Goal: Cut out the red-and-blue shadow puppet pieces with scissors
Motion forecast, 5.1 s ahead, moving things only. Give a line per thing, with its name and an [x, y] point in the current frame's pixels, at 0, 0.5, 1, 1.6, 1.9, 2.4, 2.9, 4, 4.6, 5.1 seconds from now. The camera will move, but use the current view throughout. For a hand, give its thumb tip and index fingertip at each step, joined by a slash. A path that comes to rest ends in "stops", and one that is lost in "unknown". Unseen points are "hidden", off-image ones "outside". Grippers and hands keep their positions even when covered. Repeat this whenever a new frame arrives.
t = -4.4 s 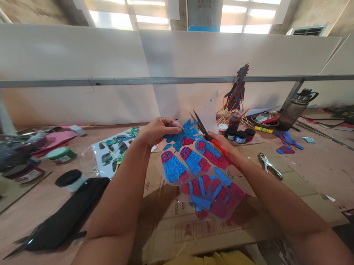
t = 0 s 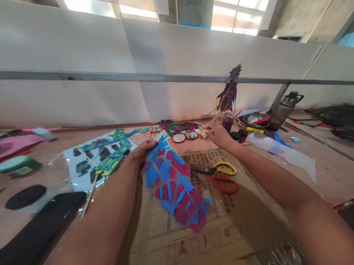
red-and-blue puppet sheet with headdress: [170, 178] [173, 175] [171, 164] [179, 148] [184, 145] [192, 139] [172, 140] [176, 123] [164, 117] [160, 114]
scissors with red and yellow handles: [215, 172] [215, 172] [215, 172] [215, 172] [215, 172] [215, 172] [215, 172] [215, 172] [215, 161] [216, 151]
small white-tipped glue bottle: [202, 133] [201, 125] [202, 127] stops
left hand: [159, 145]/[158, 143] [159, 142]/[159, 142] [157, 138]/[159, 134] [157, 123]/[158, 126] [151, 124]/[161, 128] [164, 138]/[176, 141] [174, 151]/[170, 143] [176, 141]/[175, 134] [166, 136]/[164, 130] [163, 134]/[160, 128]
right hand: [208, 133]/[207, 131] [200, 131]/[201, 129] unknown

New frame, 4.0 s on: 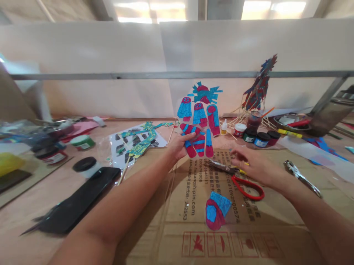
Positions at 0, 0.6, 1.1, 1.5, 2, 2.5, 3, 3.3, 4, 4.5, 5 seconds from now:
red-and-blue puppet sheet with headdress: [199, 116] [188, 109] [185, 106] [194, 111] [201, 113] [204, 115] [204, 115] [204, 115] [206, 115] [210, 115] [210, 115]
scissors with red and yellow handles: [235, 174] [237, 161] [239, 150] [236, 153] [235, 154] [234, 155] [235, 154] stops
left hand: [198, 134]/[197, 127] [189, 127]/[187, 122] [186, 126]/[184, 120] [193, 127]/[191, 120] [203, 131]/[200, 127] [205, 133]/[203, 128] [206, 133]/[204, 128] [207, 133]/[204, 128] [209, 136]/[205, 130] [211, 138]/[208, 133] [211, 138]/[208, 133]

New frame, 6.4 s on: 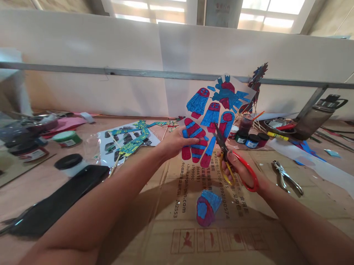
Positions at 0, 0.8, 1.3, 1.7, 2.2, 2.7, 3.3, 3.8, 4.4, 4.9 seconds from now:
red-and-blue puppet sheet with headdress: [213, 116] [216, 122] [216, 124] [216, 124] [217, 125] [216, 126] [218, 125] [218, 125] [217, 132] [216, 133]
scissors with red and yellow handles: [227, 153] [224, 159] [223, 159] stops
left hand: [203, 141]/[199, 134] [193, 148]/[195, 140] [193, 149]/[194, 142] [193, 148]/[194, 144] [192, 148]/[193, 145] [195, 150]/[197, 146] [198, 150]/[199, 145] [199, 150]/[200, 146] [206, 145]/[205, 142] [206, 145]/[205, 142]
right hand: [225, 150]/[222, 161] [218, 165]/[220, 166] unknown

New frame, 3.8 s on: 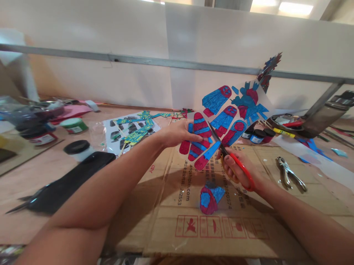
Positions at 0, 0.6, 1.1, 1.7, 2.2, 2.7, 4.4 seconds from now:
red-and-blue puppet sheet with headdress: [226, 118] [224, 125] [223, 125] [225, 128] [225, 130] [219, 130] [220, 145]
striped red-and-blue puppet cutout: hidden hidden hidden hidden hidden [206, 163] [184, 170]
left hand: [205, 143]/[206, 138] [212, 137]/[211, 135] [212, 137]/[211, 134] [214, 141]/[213, 140] [216, 145]/[215, 143] [218, 151]/[216, 148] [210, 141]/[206, 137]

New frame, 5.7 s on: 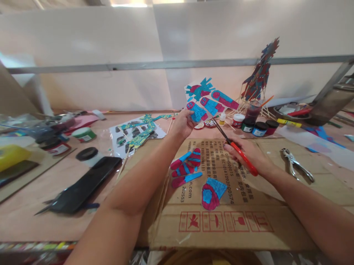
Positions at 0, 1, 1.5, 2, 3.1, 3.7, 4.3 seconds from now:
red-and-blue puppet sheet with headdress: [207, 100] [210, 96] [196, 91] [204, 94] [203, 95] [222, 124] [236, 125]
scissors with red and yellow handles: [231, 144] [234, 141] [240, 135] [238, 138] [236, 140] [268, 123] [275, 127]
left hand: [195, 113]/[192, 108] [197, 112]/[194, 107] [182, 104]/[180, 99] [188, 106]/[186, 101] [188, 106]/[186, 100] [204, 116]/[204, 112] unknown
right hand: [223, 147]/[222, 146] [224, 143]/[226, 146] [231, 135]/[230, 137] [228, 137]/[227, 141] [226, 141]/[225, 142] [253, 120]/[255, 120] [255, 124]/[261, 123]

